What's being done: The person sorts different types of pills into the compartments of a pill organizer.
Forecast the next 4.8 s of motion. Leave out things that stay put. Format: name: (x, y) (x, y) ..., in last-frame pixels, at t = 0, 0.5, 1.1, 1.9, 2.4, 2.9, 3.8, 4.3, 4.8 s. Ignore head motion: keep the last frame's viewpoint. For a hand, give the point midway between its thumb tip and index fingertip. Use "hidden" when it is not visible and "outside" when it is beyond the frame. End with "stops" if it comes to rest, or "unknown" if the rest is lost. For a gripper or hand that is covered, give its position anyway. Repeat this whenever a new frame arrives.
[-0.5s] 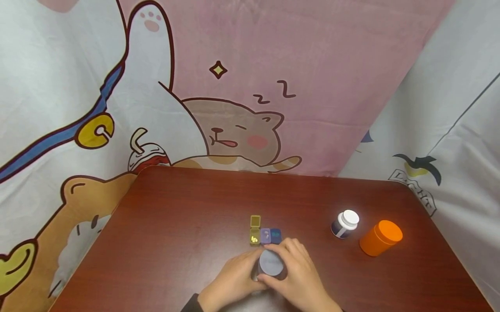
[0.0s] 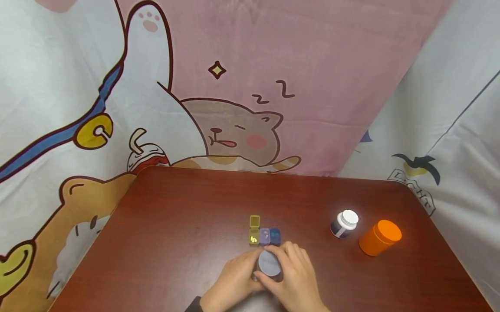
pill bottle with gray cap: (268, 267) (274, 258) (313, 216) (316, 214) stops
left hand: (271, 273) (270, 267) (268, 268) (258, 258) (245, 244) (251, 235) stops
right hand: (260, 264) (270, 254) (313, 212) (318, 208) (285, 215) (256, 221) (252, 249) (250, 250) unknown

